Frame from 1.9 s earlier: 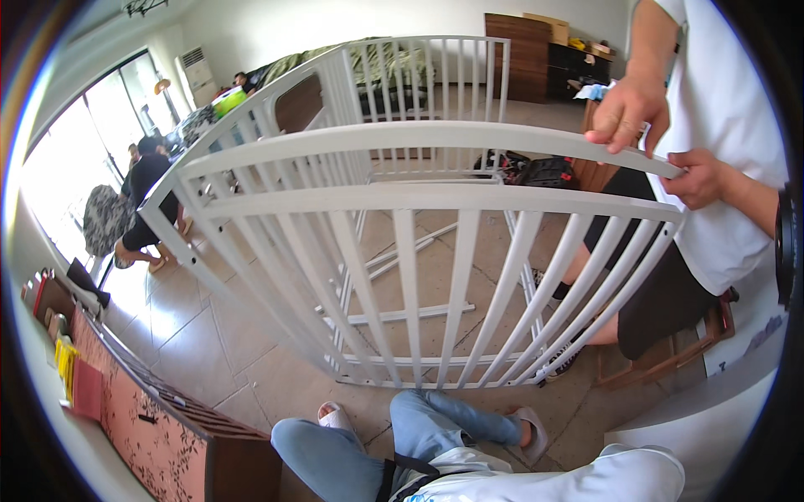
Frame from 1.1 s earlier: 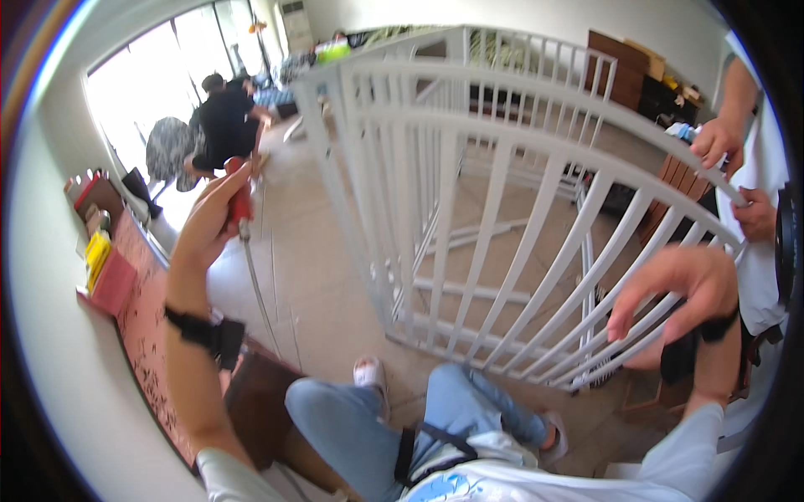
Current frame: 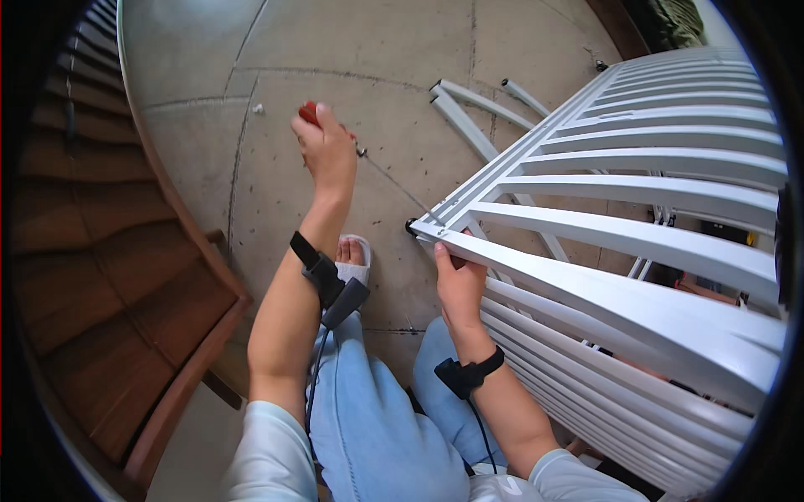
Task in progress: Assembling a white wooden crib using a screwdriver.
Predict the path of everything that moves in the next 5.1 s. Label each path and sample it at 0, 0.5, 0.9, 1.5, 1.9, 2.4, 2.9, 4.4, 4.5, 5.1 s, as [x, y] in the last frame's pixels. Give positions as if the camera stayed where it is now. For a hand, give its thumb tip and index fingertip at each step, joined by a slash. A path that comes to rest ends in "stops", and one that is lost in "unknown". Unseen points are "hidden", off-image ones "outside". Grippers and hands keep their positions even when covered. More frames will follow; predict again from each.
red-handled screwdriver: [359, 151] [363, 161] [368, 160] [394, 145] [397, 140] [396, 137] [381, 141] [387, 137] [384, 139] [374, 145]
left hand: [323, 104]/[321, 119] [325, 114]/[320, 125] [331, 107]/[324, 116] [368, 77]/[370, 81] [376, 73]/[382, 80] [366, 58]/[386, 62] [325, 80]/[349, 77] [335, 61]/[372, 72] [332, 62]/[372, 73] [333, 72]/[354, 76]
right hand: [438, 246]/[454, 228] [440, 246]/[457, 232] [433, 239]/[454, 224] [459, 250]/[512, 234] [460, 248]/[507, 238] [461, 248]/[509, 242] [463, 248]/[514, 240] [442, 276]/[449, 248] stops

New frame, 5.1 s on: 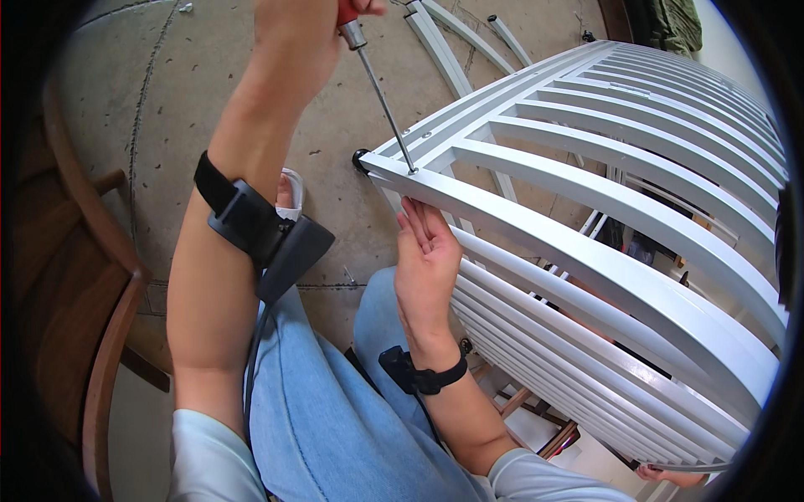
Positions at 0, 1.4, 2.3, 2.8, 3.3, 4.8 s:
red-handled screwdriver: [356, 38] [371, 49] [427, 36] [357, 36] [326, 52] [314, 63]
right hand: [406, 229]/[417, 189] [406, 231]/[410, 200] [416, 216]/[411, 203] [410, 221]/[417, 191] [413, 226]/[418, 195] [434, 210]/[426, 198]

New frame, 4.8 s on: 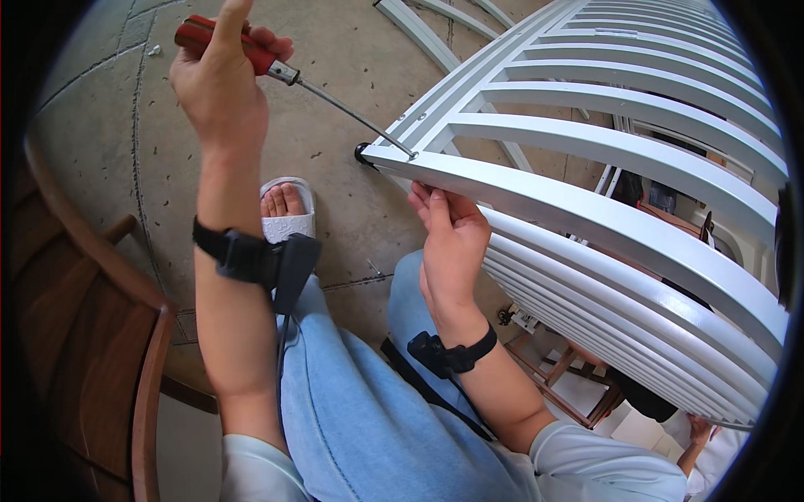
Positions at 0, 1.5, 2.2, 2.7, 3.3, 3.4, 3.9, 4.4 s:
red-handled screwdriver: [285, 74] [279, 82] [280, 70] [285, 60] [282, 56] [283, 58] [275, 67] [284, 52]
left hand: outside/[250, 16] [197, 36]/[220, 50] [174, 14]/outside [188, 6]/outside [214, 17]/[233, 3] [225, 12]/[232, 12] [237, 13]/[218, 17] [201, 7]/outside
right hand: [440, 190]/[430, 180] [428, 201]/[428, 178] [434, 201]/[433, 182] [434, 197]/[424, 183] [435, 192]/[426, 180] [435, 192]/[427, 180] [434, 186]/[426, 182] [439, 185]/[425, 178]

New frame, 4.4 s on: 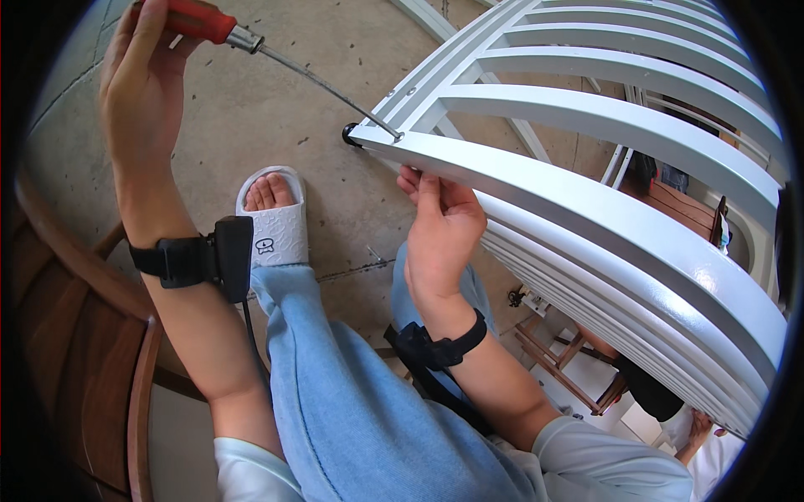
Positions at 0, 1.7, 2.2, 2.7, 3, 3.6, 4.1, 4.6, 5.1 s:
red-handled screwdriver: [246, 40] [233, 60] [233, 66] [245, 47] [261, 33] [277, 27] [239, 17] [243, 69] [267, 35]
left hand: [148, 14]/outside [178, 24]/[182, 25] [182, 38]/[179, 36] [198, 12]/[193, 15] outside outside outside [197, 20]/[190, 26] outside
right hand: [434, 168]/[419, 161] [391, 168]/[401, 155] [541, 287]/[542, 281] [602, 292]/[599, 302] [603, 294]/[602, 303] [602, 297]/[599, 296] [397, 208]/[441, 170] [348, 134]/[371, 138] [373, 116]/[398, 108]

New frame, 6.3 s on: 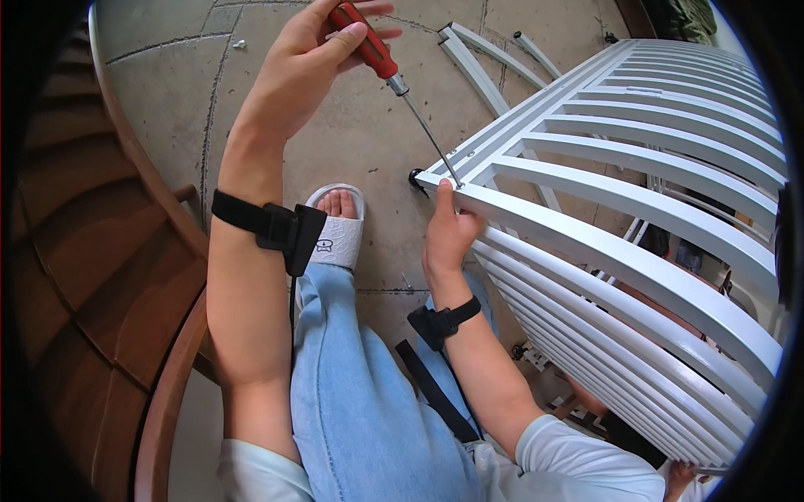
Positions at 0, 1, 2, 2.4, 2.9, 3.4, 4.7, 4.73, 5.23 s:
red-handled screwdriver: [398, 85] [417, 69] [450, 170] [445, 170] [441, 170] [446, 168] [376, 87] stops
left hand: [368, 1]/[379, 11] [426, 90]/[419, 85] [463, 180]/[447, 184] [460, 177]/[444, 180] [460, 181]/[449, 182] [461, 181]/[451, 180] [312, 21]/[338, 22] [316, 16]/[344, 18] [344, 16]/[339, 27]
right hand: [445, 183]/[457, 177] [460, 210]/[465, 198] [471, 213]/[466, 208] [472, 211]/[464, 211] [472, 210]/[468, 211] [473, 212]/[467, 213] [464, 223]/[471, 209] stops

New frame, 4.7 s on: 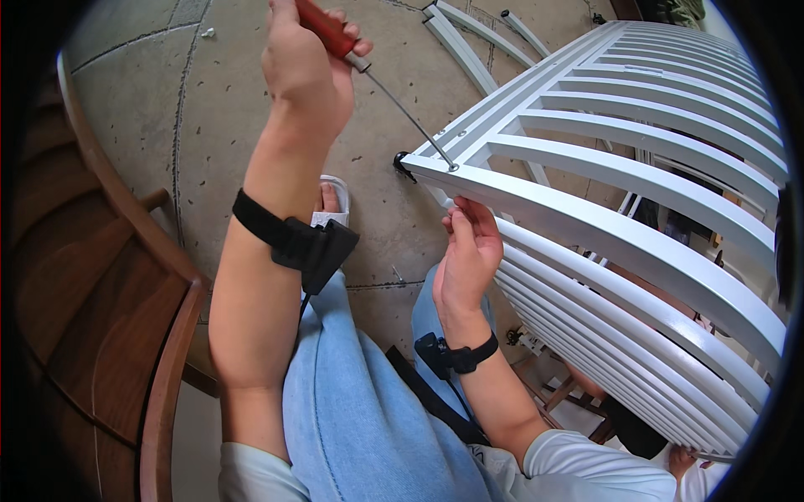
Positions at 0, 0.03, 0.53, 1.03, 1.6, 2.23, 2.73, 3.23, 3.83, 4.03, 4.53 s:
red-handled screwdriver: [359, 63] [364, 58] [360, 61] [377, 52] [375, 66] [316, 62] [452, 146] [426, 129] [495, 103] hidden hidden
left hand: outside outside outside/[317, 0] outside outside outside/[324, 0] [450, 164]/[440, 161] [430, 151]/[439, 139] [494, 170]/[500, 143] [731, 362]/[738, 310] unknown
right hand: [458, 211]/[466, 195] [458, 210]/[466, 195] [459, 211]/[467, 195] [454, 212]/[464, 196] [461, 211]/[469, 196] [459, 212]/[467, 197] [466, 198]/[463, 195] [460, 191]/[482, 179] [459, 182]/[479, 173] [454, 184]/[480, 170] [445, 174]/[468, 159]

